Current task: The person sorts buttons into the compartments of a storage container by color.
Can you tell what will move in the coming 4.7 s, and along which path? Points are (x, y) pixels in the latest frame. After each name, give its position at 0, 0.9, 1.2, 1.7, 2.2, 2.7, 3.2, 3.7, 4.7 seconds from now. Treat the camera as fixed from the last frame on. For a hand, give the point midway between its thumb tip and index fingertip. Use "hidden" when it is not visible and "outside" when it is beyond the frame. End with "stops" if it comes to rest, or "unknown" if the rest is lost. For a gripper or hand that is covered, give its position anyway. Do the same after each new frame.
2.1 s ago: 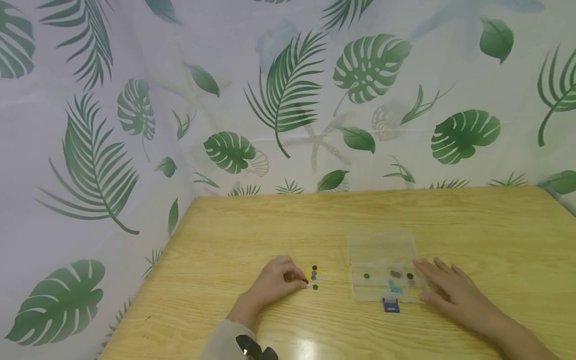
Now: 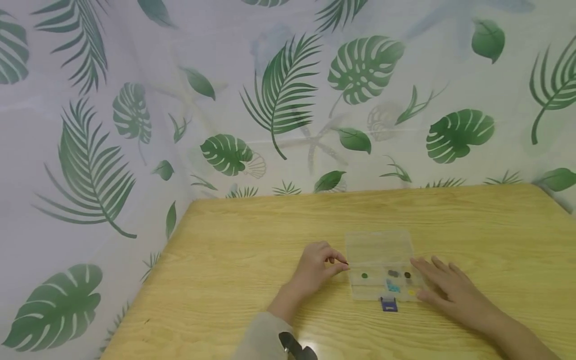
black button: (347, 264) (404, 269) (410, 271) (407, 273) stops
left hand: (352, 259) (403, 263) (409, 265) (405, 265) (380, 266) (344, 258) (316, 256) (314, 264) (313, 268)

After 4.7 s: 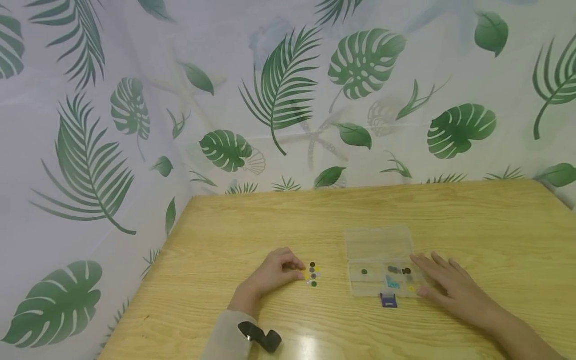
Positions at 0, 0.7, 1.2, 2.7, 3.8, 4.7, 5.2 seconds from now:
yellow button: (304, 271) (306, 273) (306, 271) (377, 275) (413, 279) (410, 287) (410, 287)
left hand: (313, 265) (313, 266) (313, 264) (377, 267) (408, 269) (358, 263) (326, 249)

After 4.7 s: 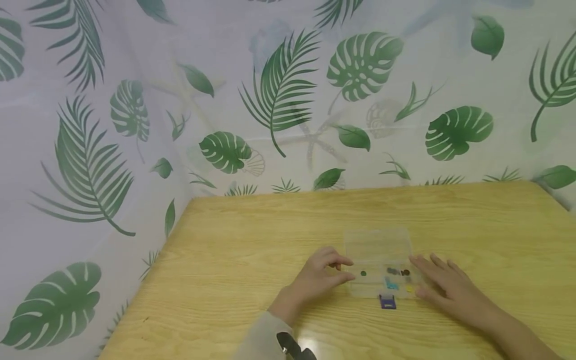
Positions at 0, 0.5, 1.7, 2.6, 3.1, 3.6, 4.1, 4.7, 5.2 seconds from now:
black button: hidden hidden (311, 267) (314, 258) (332, 251) (369, 258) (404, 265) (407, 265) (406, 271)
left hand: (357, 265) (325, 250) (320, 260) (322, 254) (338, 248) (371, 253) (404, 260) (405, 259) (397, 257)

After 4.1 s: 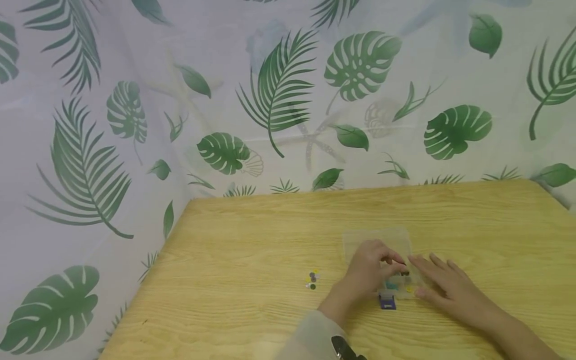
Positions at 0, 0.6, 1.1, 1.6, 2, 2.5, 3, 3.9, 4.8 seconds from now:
left hand: (403, 260) (404, 259) (396, 257) (365, 256) (337, 259) (314, 264) (317, 277) stops

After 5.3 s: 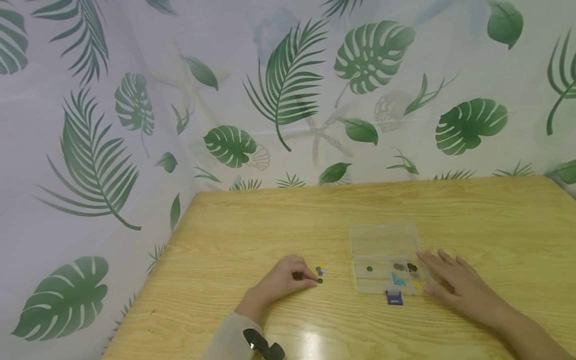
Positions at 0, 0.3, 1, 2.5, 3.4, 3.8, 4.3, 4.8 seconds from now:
white button: (316, 281) (315, 277) (336, 263) (376, 286) stops
left hand: (323, 275) (322, 272) (340, 259) (365, 268) (322, 259) (321, 261) (324, 267) (324, 267)

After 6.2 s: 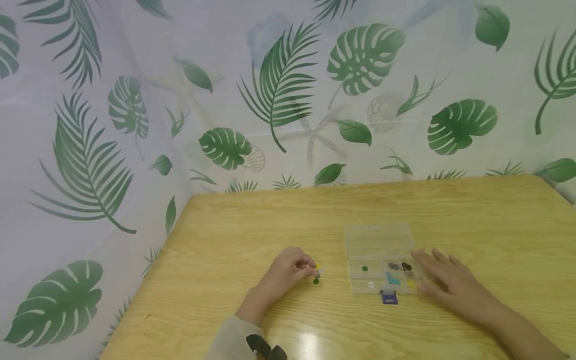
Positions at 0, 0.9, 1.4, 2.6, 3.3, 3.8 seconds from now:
yellow button: (316, 269) (382, 268) (416, 274) (413, 281) stops
left hand: (323, 264) (382, 262) (412, 267) (388, 267) (345, 261) (322, 258)

